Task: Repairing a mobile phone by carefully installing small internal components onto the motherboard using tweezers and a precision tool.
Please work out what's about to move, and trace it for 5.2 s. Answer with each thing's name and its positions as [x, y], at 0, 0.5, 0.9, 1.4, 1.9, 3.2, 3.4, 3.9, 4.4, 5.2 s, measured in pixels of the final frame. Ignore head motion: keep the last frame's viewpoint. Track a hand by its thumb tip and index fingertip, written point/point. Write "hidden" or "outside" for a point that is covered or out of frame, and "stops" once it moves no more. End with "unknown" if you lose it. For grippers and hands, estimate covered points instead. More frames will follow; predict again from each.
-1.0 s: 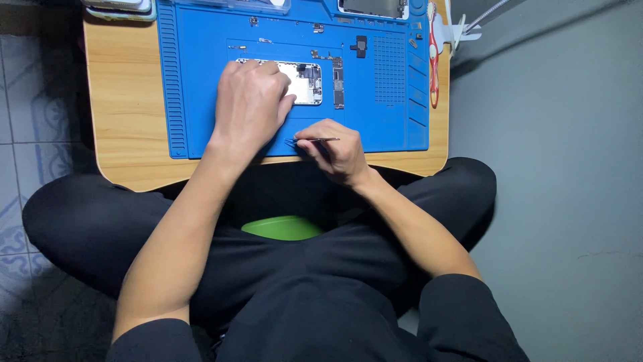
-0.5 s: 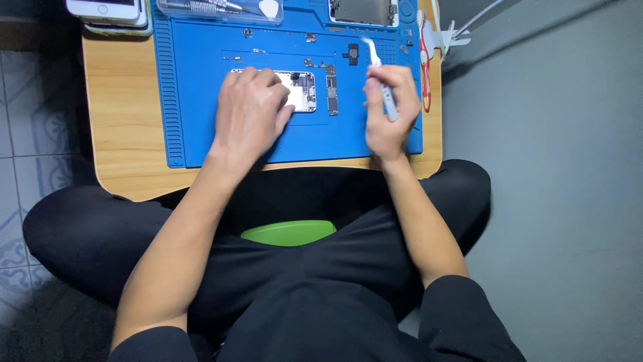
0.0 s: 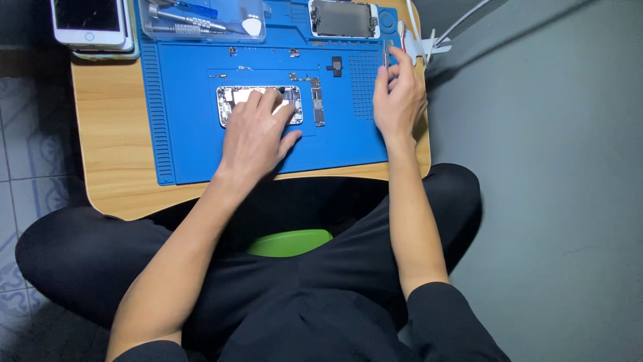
metal tweezers: [387, 64] [380, 69] [378, 72] [378, 73] stops
small blue-handled screwdriver: [191, 9] [191, 9] [191, 9] [191, 9] [191, 9] [321, 43] [330, 90] [318, 90] [305, 89] [303, 91]
right hand: [386, 67]/[390, 51] [381, 71]/[379, 60] [379, 73]/[378, 67] [380, 73]/[379, 67] [367, 64]/[368, 60] [317, 44]/[318, 34] [319, 90]/[321, 78] [311, 97]/[318, 83] [303, 95]/[312, 80] [299, 96]/[310, 84]

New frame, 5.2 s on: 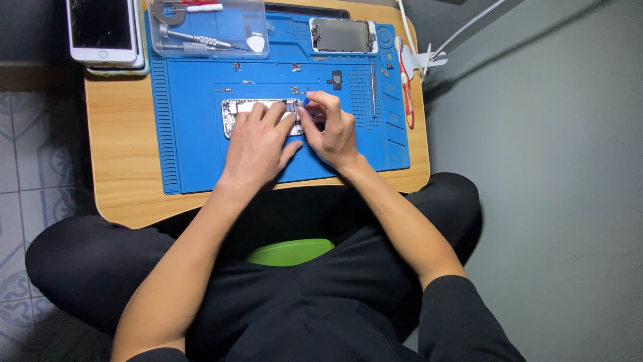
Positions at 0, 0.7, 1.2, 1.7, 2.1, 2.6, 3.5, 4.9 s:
small blue-handled screwdriver: [303, 103] [307, 100] [304, 101] [307, 99] [303, 102] [309, 99] [310, 99] [335, 85]
left hand: [298, 141]/[293, 119] [299, 141]/[294, 118] [297, 140]/[294, 118] [298, 141]/[294, 118] [298, 141]/[294, 117] [298, 142]/[293, 117] [297, 140]/[293, 117] [299, 120]/[301, 122]
right hand: [300, 107]/[310, 96] [306, 97]/[308, 97] [302, 99]/[301, 95] [309, 94]/[300, 83] [299, 101]/[296, 91] [307, 98]/[301, 79] [308, 100]/[304, 78] [336, 83]/[344, 81]

